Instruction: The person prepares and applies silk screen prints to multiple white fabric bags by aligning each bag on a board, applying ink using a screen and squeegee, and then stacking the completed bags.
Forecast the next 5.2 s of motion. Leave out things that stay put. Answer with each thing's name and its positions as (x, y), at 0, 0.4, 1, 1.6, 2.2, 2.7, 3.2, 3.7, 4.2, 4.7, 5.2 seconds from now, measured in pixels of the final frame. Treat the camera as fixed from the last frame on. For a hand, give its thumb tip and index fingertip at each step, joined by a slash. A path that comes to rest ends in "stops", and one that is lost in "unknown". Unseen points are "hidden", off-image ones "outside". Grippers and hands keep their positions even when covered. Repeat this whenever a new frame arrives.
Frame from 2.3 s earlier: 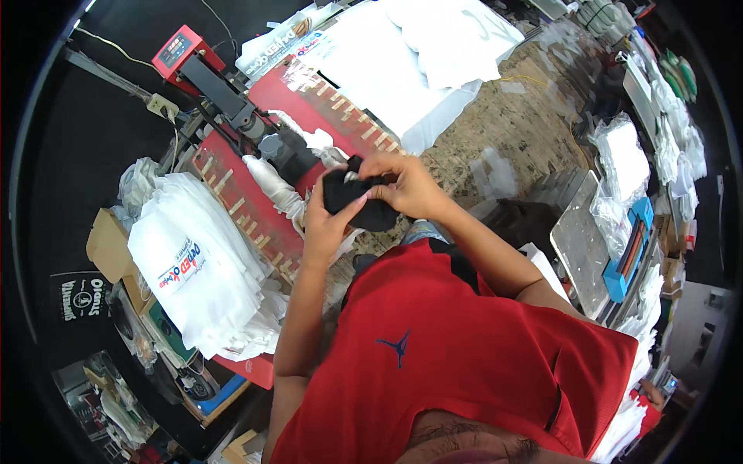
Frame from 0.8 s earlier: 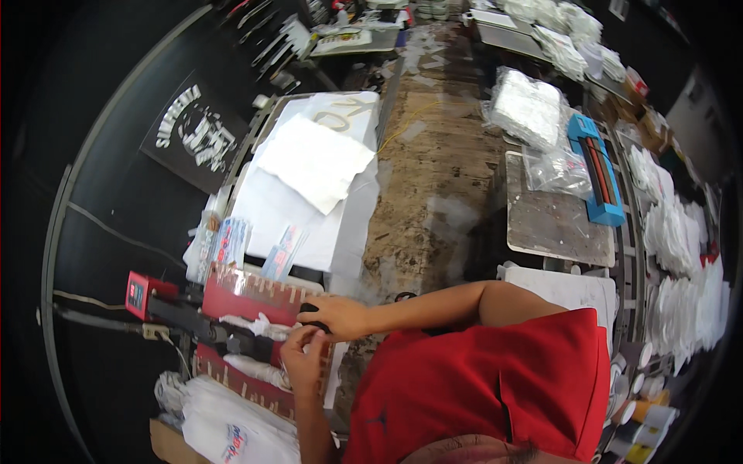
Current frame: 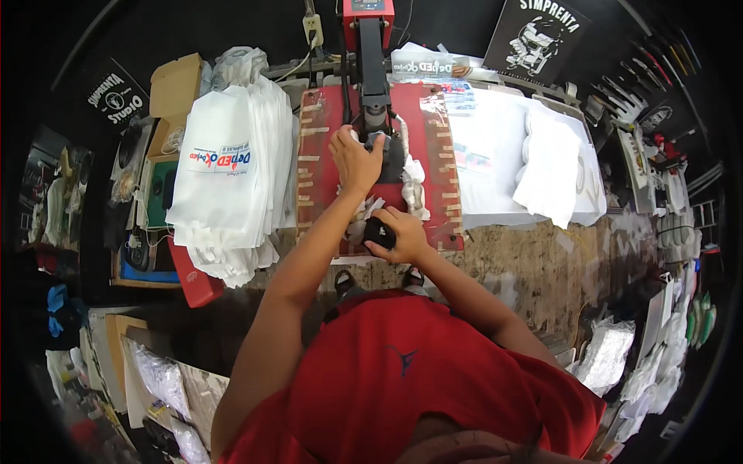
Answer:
black cloth wad: (378, 233) (380, 236) (377, 234) (398, 234) (390, 277) (392, 233) (398, 223) (409, 213) (420, 204) (326, 211) (326, 198)
red heat press lid with handle: (378, 168) (381, 169) (385, 174) (384, 201) (379, 179) stops
left hand: (381, 133)/(349, 124) (382, 138)/(348, 139) (384, 131)/(357, 129) (361, 281)/(365, 291) (358, 279)/(359, 279) (355, 267)/(348, 260) (319, 207)/(312, 201) (324, 216)/(320, 214) (321, 223)/(317, 221) (315, 223)/(314, 221) (325, 242)/(324, 233)
right hand: (369, 238)/(376, 214) (371, 244)/(378, 216) (369, 235)/(380, 211) (375, 237)/(389, 200) (384, 280)/(386, 260) (385, 227)/(389, 207) (395, 200)/(399, 189) (337, 196)/(338, 192) (412, 198)/(414, 196) (324, 217)/(323, 206) (322, 200)/(324, 190)

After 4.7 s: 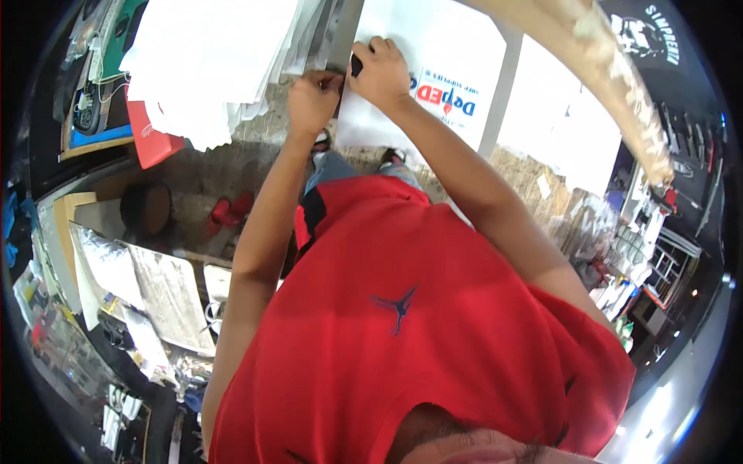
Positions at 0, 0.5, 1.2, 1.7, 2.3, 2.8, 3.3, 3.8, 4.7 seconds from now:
black cloth wad: (356, 65) (362, 49) (337, 65) (392, 104) (458, 112) (370, 80) (382, 80) (433, 60) (510, 170)
clear transfer film: (427, 93) (427, 93) (427, 93) (427, 93) (427, 93) (427, 93) (427, 93) (431, 101) (461, 160)
left hand: (337, 77)/(334, 73) (345, 104)/(347, 93) (339, 110)/(343, 94) (337, 114)/(341, 91) (343, 115)/(344, 97) (338, 114)/(337, 96) (349, 100)/(353, 88) (349, 102)/(351, 94) (396, 137)/(397, 114)
right hand: (351, 72)/(355, 58) (355, 50)/(361, 39) (342, 66)/(349, 52) (389, 102)/(393, 91) (462, 100)/(466, 94) (375, 84)/(369, 70) (357, 108)/(366, 72) (418, 66)/(430, 49) (510, 159)/(505, 158)

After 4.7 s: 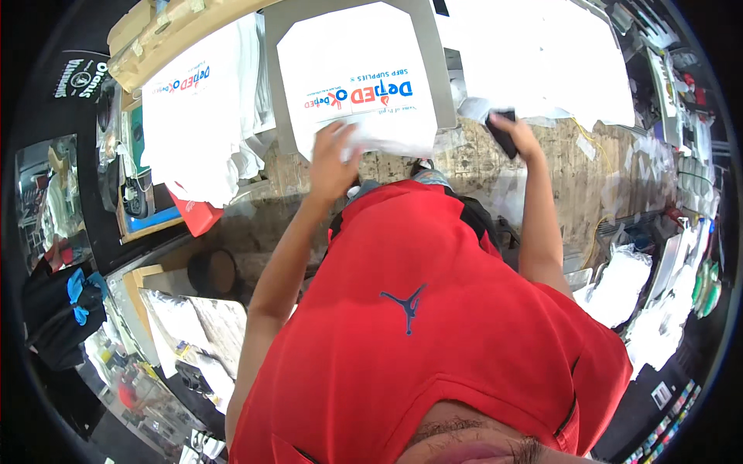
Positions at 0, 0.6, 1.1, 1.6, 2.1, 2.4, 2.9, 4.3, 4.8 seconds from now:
black cloth wad: (503, 132) (494, 80) stops
white fabric bag with logo: (354, 79) (354, 79) (336, 91) (162, 100) (182, 103) (185, 110) stops
white fabric bag: hidden hidden hidden hidden hidden hidden (573, 63) (577, 106) (391, 91)
left hand: (354, 146)/(345, 125) (345, 150)/(319, 130) (274, 130)/(268, 103) (139, 164)/(147, 153) (169, 176)/(164, 179) (322, 195)/(337, 153) (527, 67)/(511, 62) (500, 87)/(515, 107) (348, 53)/(348, 41)
right hand: (493, 120)/(494, 122) (452, 129)/(457, 124) (399, 150)/(397, 130) (207, 102)/(216, 81) (238, 96)/(254, 84) (437, 126)/(438, 123) (501, 244)/(484, 243) (637, 139)/(624, 128) (436, 162)/(436, 155)

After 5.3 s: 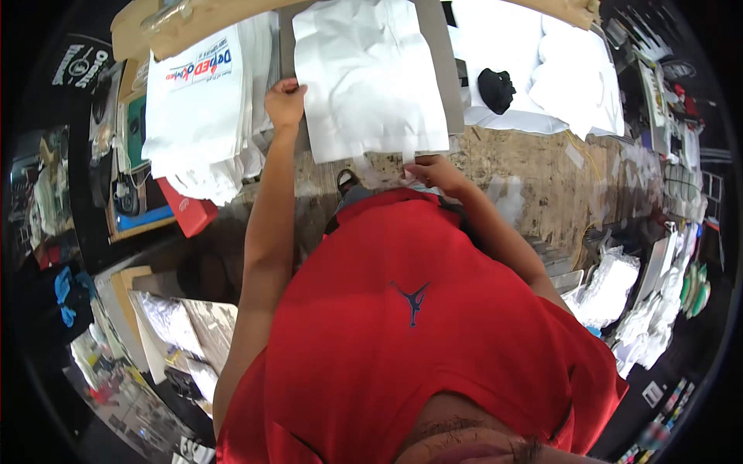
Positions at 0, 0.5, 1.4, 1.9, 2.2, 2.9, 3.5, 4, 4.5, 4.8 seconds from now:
red heat press lid with handle: (221, 17) (221, 17) (221, 17) (221, 17) (221, 17) (221, 17) (221, 17) (296, 35) (363, 62) (375, 57)
white fabric bag: (369, 79) (365, 77) (372, 71) (374, 79) (371, 84) (369, 109) (379, 138) stops
left hand: (304, 85)/(295, 81) (306, 82)/(298, 78) (333, 87)/(338, 68) (397, 110)/(369, 51) (396, 111)/(371, 49) (392, 135)/(369, 92) unknown
right hand: (408, 168)/(408, 174) (411, 52)/(426, 58) (417, 51)/(434, 54) (419, 52)/(435, 57) (421, 55)/(435, 58) (353, 45)/(365, 28) (366, 48)/(379, 18) (507, 96)/(506, 97) (491, 52)/(500, 46) (495, 49)/(501, 45)

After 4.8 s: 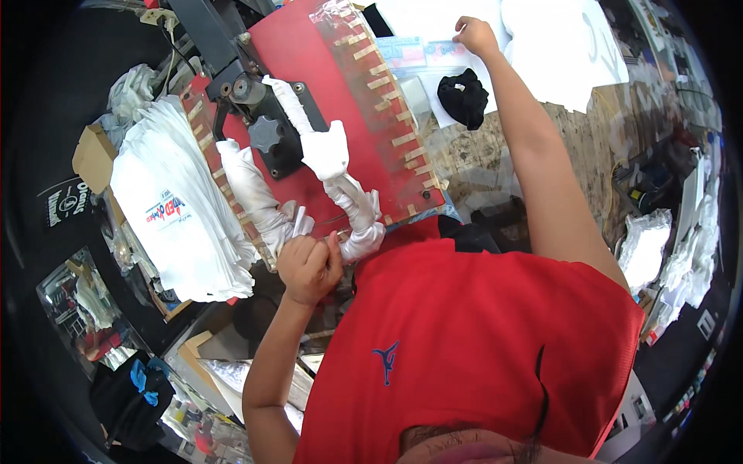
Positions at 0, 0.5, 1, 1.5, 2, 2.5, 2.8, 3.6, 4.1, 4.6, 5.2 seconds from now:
red heat press lid with handle: (313, 128) (306, 192) (292, 338) stops
logo transfer film: (430, 55) (484, 38) (499, 235) (428, 213) (403, 260) (365, 244) (337, 184) (310, 148) stops
left hand: (335, 232)/(324, 256) (327, 235)/(318, 255) (306, 292)/(311, 294) (296, 240)/(301, 237) (419, 275)/(410, 250) (332, 256)/(335, 244) (293, 205)/(293, 198) (325, 171)/(305, 149) (328, 172)/(304, 152) (334, 182)/(312, 159) (333, 182)/(312, 159)
right hand: (454, 36)/(459, 28) (498, 23)/(504, 21) (499, 199)/(489, 198) (418, 197)/(427, 187) (394, 240)/(387, 233) (422, 242)/(413, 220) (383, 158)/(386, 134) (329, 168)/(313, 143) (338, 178)/(340, 136) (338, 176)/(346, 131) unknown

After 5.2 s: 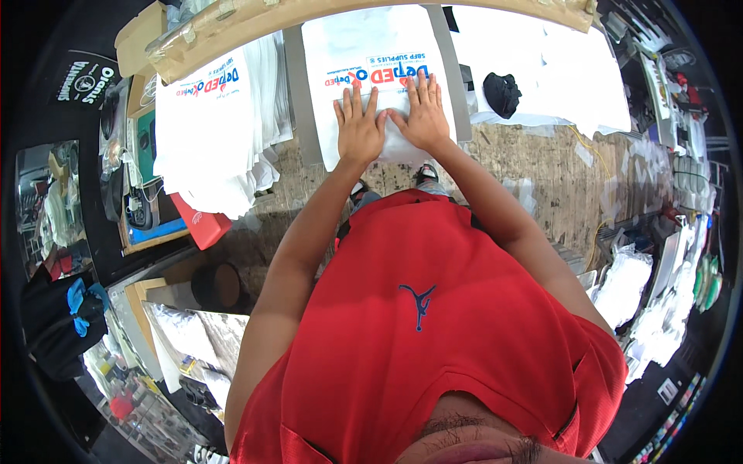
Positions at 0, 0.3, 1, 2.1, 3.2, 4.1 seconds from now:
red heat press lid with handle: (337, 6) (337, 6) (337, 6) (337, 6) (337, 6) (397, 54)
left hand: (386, 110)/(374, 85) (385, 109)/(375, 85) (384, 107)/(376, 84) (333, 89)/(330, 65) (337, 108)/(337, 82) outside

